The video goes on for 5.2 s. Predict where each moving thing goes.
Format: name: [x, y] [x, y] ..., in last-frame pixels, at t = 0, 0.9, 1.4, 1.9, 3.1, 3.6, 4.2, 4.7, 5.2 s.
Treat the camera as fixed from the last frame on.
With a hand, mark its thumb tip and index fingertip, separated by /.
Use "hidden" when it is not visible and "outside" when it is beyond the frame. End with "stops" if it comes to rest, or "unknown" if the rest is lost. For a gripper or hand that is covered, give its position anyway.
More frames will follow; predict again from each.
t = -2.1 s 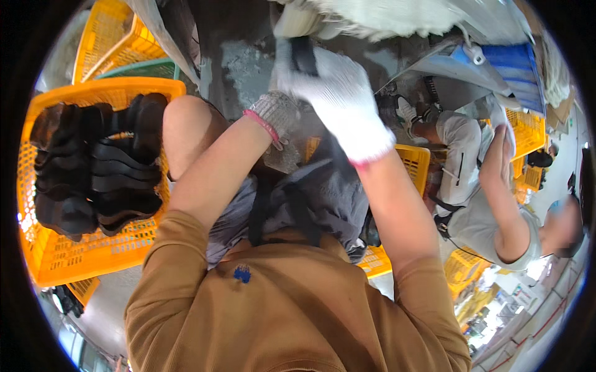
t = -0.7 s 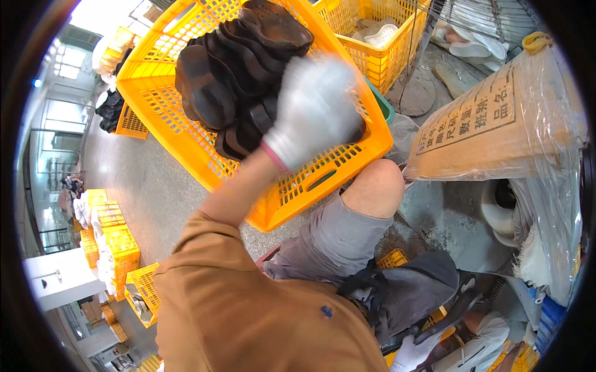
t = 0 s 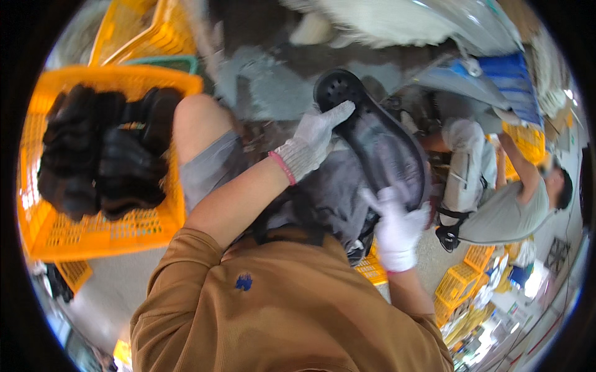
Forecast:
black shoe sole: [377, 139] [358, 57] [345, 86] [318, 73] [342, 107] hidden hidden hidden hidden
black shoe sole: hidden hidden [161, 116] [161, 116] [161, 116] [146, 108] [375, 134] [324, 98] [334, 70]
left hand: [350, 103]/[355, 101] [354, 43]/[343, 48] [337, 58]/[355, 73] [300, 53]/[330, 66] [324, 68]/[334, 77] [151, 125]/[141, 123] [361, 97]/[365, 94] [328, 81]/[326, 72] [333, 69]/[305, 60]
right hand: [396, 184]/[419, 163] [374, 75]/[383, 65] [353, 133]/[351, 103] [306, 86]/[314, 74] [341, 145]/[347, 108] [389, 185]/[394, 162] [390, 182]/[408, 157] [365, 62]/[368, 58] [376, 52]/[380, 50]

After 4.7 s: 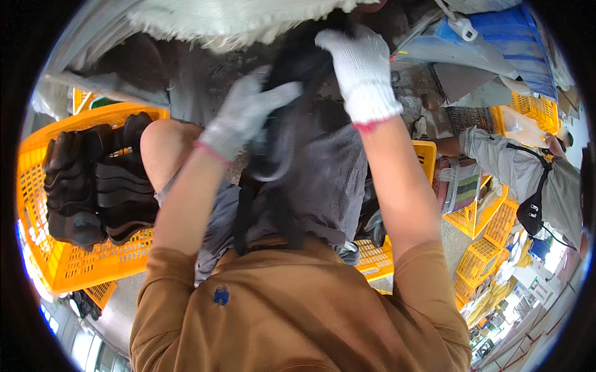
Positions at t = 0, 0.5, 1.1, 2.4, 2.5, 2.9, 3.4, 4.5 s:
black shoe sole: [287, 98] [297, 62] [279, 107] [288, 113] [288, 103] [370, 111] hidden hidden
black shoe sole: hidden hidden hidden hidden hidden hidden [114, 195] [331, 44]
left hand: [286, 78]/[289, 66] [295, 61]/[268, 55] [252, 53]/[289, 44] [245, 53]/[273, 44] [253, 47]/[282, 39] [206, 104]/[209, 95] [115, 182]/[108, 191] [310, 57]/[308, 41]
right hand: [323, 46]/[330, 40] [338, 31]/[348, 27] [286, 165]/[286, 128] [233, 83]/[256, 65] [218, 109]/[242, 72] [347, 162]/[368, 117] [365, 146]/[374, 121] [339, 83]/[351, 64]

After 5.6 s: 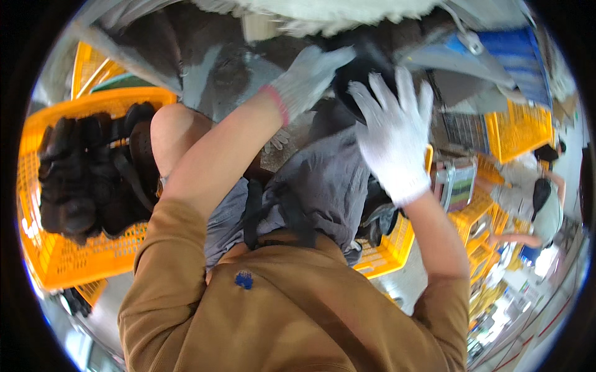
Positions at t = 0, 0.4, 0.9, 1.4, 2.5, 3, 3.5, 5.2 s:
black shoe sole: [363, 76] [293, 57] [294, 87] [302, 104] hidden hidden hidden hidden
black shoe sole: [133, 181] [133, 181] [133, 181] [133, 181] [133, 163] [90, 226] [368, 131] [301, 68]
left hand: [344, 55]/[351, 62] [275, 33]/[291, 32] [263, 18]/[302, 17] [271, 52]/[295, 48] [152, 182]/[134, 179] [106, 241]/[99, 239] [326, 84]/[341, 80] [267, 35]/[292, 41]
right hand: [358, 123]/[355, 84] [284, 78]/[297, 64] [257, 119]/[283, 66] [258, 80]/[287, 66] [328, 166]/[325, 141] [271, 206]/[277, 153] [377, 181]/[406, 152] [295, 100]/[298, 75]

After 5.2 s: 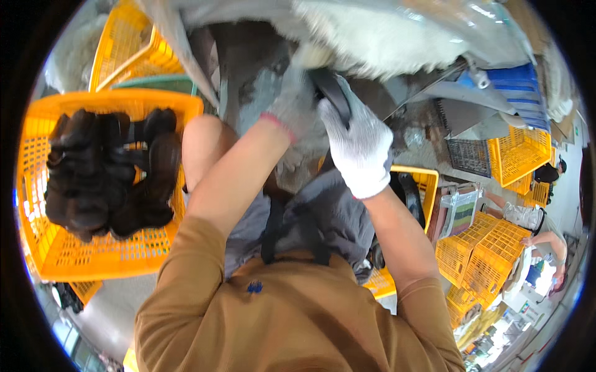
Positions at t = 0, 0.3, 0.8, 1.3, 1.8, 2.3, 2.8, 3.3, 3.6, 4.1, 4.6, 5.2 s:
black shoe sole: [331, 95] [323, 133] [322, 119] [316, 103] hidden hidden hidden hidden hidden hidden hidden hidden
black shoe sole: [163, 167] [163, 167] [163, 167] [163, 167] [168, 161] [153, 214] [321, 206] [361, 76] [360, 120] [338, 116] [329, 130] [320, 118]
left hand: [301, 61]/[321, 68] [304, 67]/[329, 74] [312, 61]/[334, 70] [338, 69]/[338, 64] [166, 152]/[157, 147] [141, 196]/[152, 189] [309, 168]/[303, 157] [330, 49]/[322, 58] [354, 101]/[358, 96] [351, 98]/[331, 98] [301, 69]/[341, 80] [303, 38]/[337, 43]
right hand: [326, 125]/[330, 102] [299, 131]/[311, 105] [314, 165]/[335, 123] [293, 148]/[306, 80] [403, 236]/[416, 219] [188, 257]/[164, 164] [385, 164]/[368, 129] [382, 100]/[384, 98] [357, 108]/[371, 91] [377, 70]/[373, 58] [329, 179]/[325, 149] [288, 123]/[306, 78]

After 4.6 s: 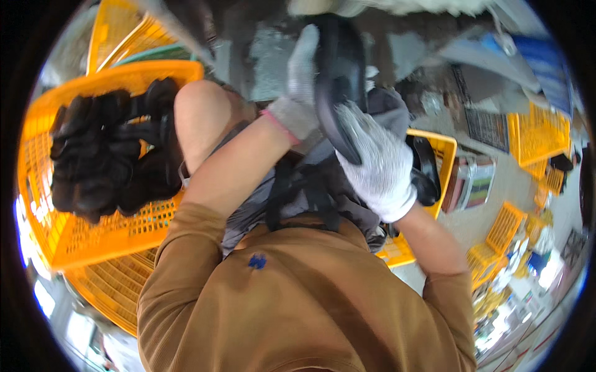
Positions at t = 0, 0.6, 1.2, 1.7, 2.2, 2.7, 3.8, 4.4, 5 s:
black shoe sole: [339, 86] [321, 68] [335, 75] [342, 107] hidden hidden hidden hidden hidden
black shoe sole: hidden hidden hidden [79, 204] [85, 193] [226, 130] [400, 67] [396, 65] [335, 39]
left hand: [306, 22]/[352, 35] outside [298, 24]/[321, 23] [347, 65]/[341, 64] [96, 176]/[91, 191] [199, 141]/[192, 109] [377, 43]/[383, 42] [390, 36]/[389, 41] [315, 13]/[333, 16]
right hand: [340, 139]/[335, 105] [292, 77]/[312, 31] [298, 40]/[324, 30] [353, 143]/[367, 97] [375, 134]/[384, 103] [319, 191]/[314, 197] [400, 80]/[424, 51] [387, 85]/[408, 40] [328, 43]/[328, 27]

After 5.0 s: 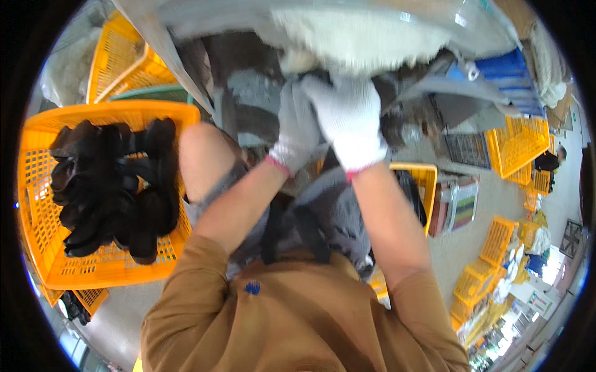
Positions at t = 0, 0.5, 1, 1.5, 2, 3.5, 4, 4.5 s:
black shoe sole: [319, 88] [326, 137] [321, 129] [411, 177] hidden hidden hidden hidden
black shoe sole: [68, 151] [68, 151] [68, 151] [68, 151] [99, 133] [355, 119] [332, 121] [321, 133]
left hand: [300, 64]/[316, 64] [291, 58]/[313, 53] [301, 73]/[320, 73] [156, 135]/[139, 132] [98, 132]/[93, 146] [351, 97]/[361, 89] [347, 95]/[327, 102] [281, 66]/[329, 81]
right hand: [312, 93]/[312, 78] [301, 181]/[329, 124] [285, 131]/[297, 99] [386, 210]/[407, 190] [374, 189]/[378, 163] [353, 115]/[360, 88] [366, 73]/[365, 55] [331, 178]/[333, 150]

